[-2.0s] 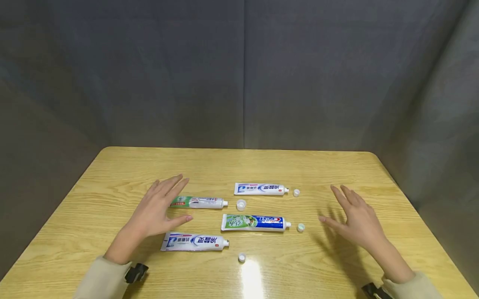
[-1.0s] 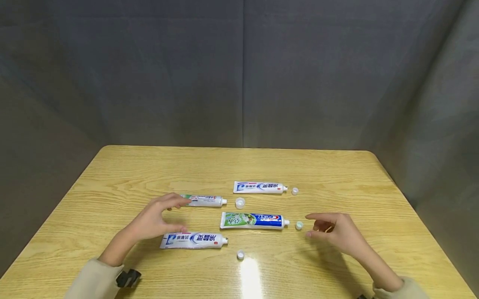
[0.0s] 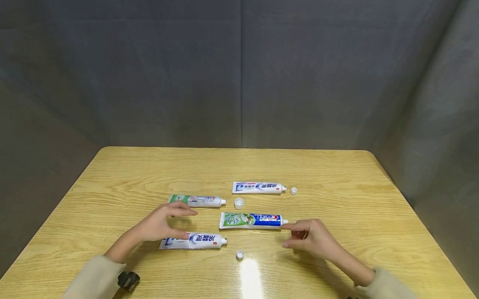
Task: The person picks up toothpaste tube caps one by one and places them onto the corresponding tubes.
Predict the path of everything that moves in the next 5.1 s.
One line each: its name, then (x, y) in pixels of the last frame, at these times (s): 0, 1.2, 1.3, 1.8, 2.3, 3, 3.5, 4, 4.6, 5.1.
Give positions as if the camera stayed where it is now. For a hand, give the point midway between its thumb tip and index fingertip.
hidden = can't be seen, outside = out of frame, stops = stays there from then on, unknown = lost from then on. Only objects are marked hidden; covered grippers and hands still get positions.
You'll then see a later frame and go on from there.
white toothpaste tube with blue lettering: (192, 241) (192, 241) (192, 241) (192, 241) (192, 241) (192, 241) (193, 241) (192, 241) (195, 235) (197, 229)
small white toothpaste cap: (239, 255) (239, 255) (239, 255) (239, 255) (239, 255) (239, 255) (238, 253) (241, 250) (246, 243) (249, 231)
left hand: (198, 220) (199, 225) (199, 225) (201, 226) (202, 228) (204, 232) (202, 237) (201, 236) (204, 229) (206, 223)
right hand: (280, 232) (259, 238) (257, 239) (248, 243) (242, 249) (237, 249) (236, 251) (240, 250) (243, 241) (246, 228)

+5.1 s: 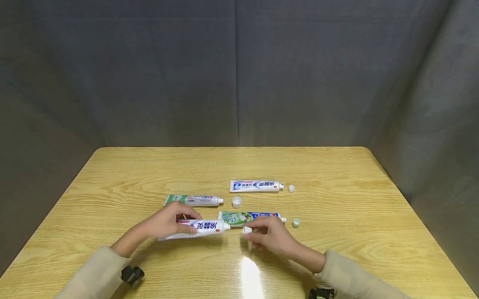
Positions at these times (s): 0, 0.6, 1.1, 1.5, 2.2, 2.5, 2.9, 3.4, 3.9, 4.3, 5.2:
white toothpaste tube with blue lettering: (195, 228) (197, 222) (199, 222) (202, 223) stops
small white toothpaste cap: (247, 230) (244, 221) (242, 219) stops
left hand: (203, 222) (205, 216) (207, 216) (210, 216) stops
right hand: (244, 227) (243, 220) (240, 217) (240, 219) (240, 221) (240, 217) (241, 217) (242, 218) (241, 219) (240, 218) (241, 213)

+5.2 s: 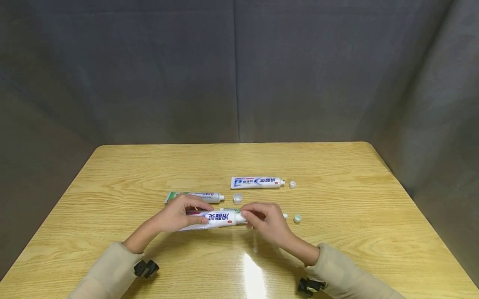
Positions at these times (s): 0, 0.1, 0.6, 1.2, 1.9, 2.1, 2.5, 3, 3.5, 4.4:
white toothpaste tube with blue lettering: (206, 219) (206, 219) (207, 219) (207, 219) (207, 220) (208, 222) (207, 226) (205, 233) (204, 240) (206, 240)
small white toothpaste cap: (241, 218) (241, 217) (242, 217) (243, 218) (243, 219) (242, 221) (242, 224) (240, 232) (238, 238) (240, 238)
left hand: (214, 213) (214, 213) (214, 213) (214, 214) (215, 214) (216, 216) (215, 219) (214, 225) (211, 231) (213, 230)
right hand: (242, 209) (242, 210) (242, 216) (242, 215) (243, 218) (242, 219) (242, 222) (241, 230) (240, 236) (241, 236)

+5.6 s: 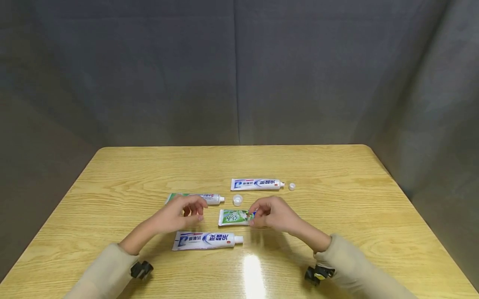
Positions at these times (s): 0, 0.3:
right hand: (250, 215) (249, 206)

